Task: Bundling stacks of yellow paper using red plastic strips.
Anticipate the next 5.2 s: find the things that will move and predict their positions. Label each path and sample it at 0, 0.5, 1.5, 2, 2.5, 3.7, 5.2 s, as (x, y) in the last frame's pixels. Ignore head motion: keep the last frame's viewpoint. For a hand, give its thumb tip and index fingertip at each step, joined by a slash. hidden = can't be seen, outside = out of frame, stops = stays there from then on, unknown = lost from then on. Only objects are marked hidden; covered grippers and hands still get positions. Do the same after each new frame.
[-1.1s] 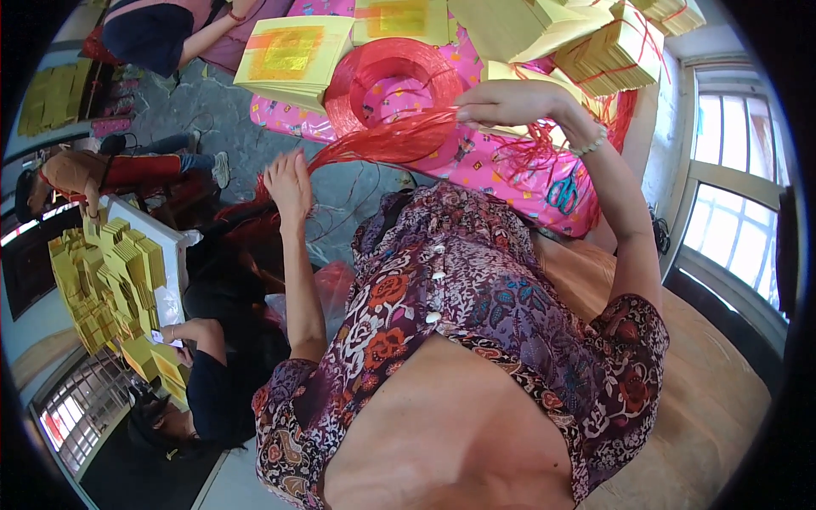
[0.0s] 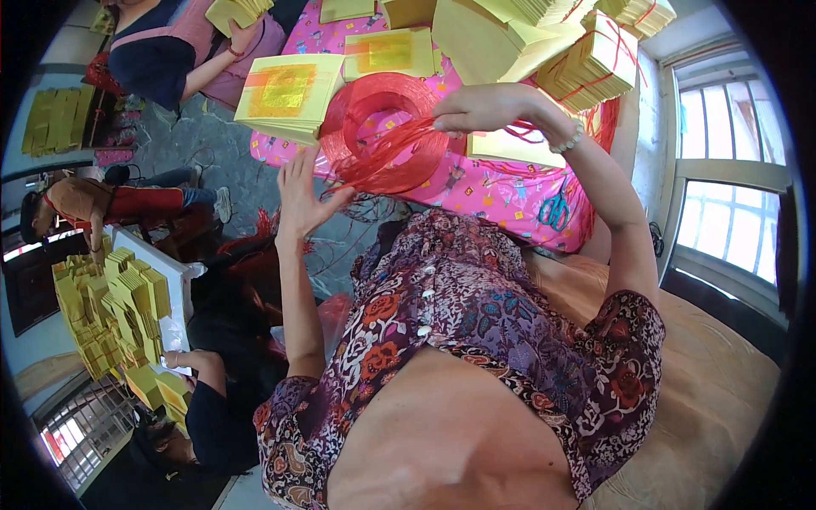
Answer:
bunch of red plastic strips: (386, 152) (418, 138) (452, 129) (419, 105) (456, 113) (498, 145) (417, 228)
left hand: (346, 185)/(321, 144) (446, 137)/(412, 82) (450, 86)/(473, 85) (429, 101)/(461, 117) (460, 119)/(485, 147) (485, 170)/(474, 184) (439, 215)/(438, 214)
right hand: (435, 129)/(450, 132) (424, 124)/(440, 129) (425, 41)/(429, 37) (468, 27)/(444, 20) (440, 61)/(438, 97) (537, 77)/(509, 103) (436, 221)/(449, 208)

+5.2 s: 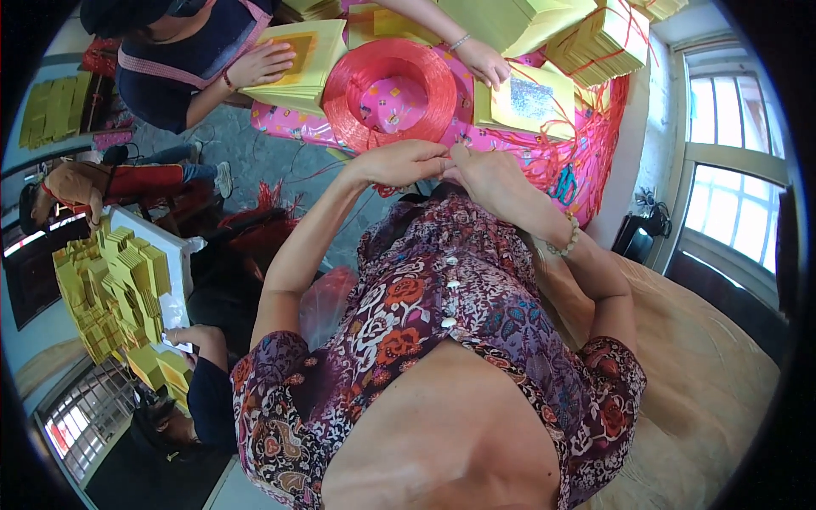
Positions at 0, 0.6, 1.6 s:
bunch of red plastic strips: (427, 182) (414, 176) (488, 234)
left hand: (451, 168)/(449, 169) (373, 153)/(384, 153) (423, 174)/(428, 179)
right hand: (448, 174)/(462, 162) (448, 191)/(462, 186) (545, 199)/(535, 186)

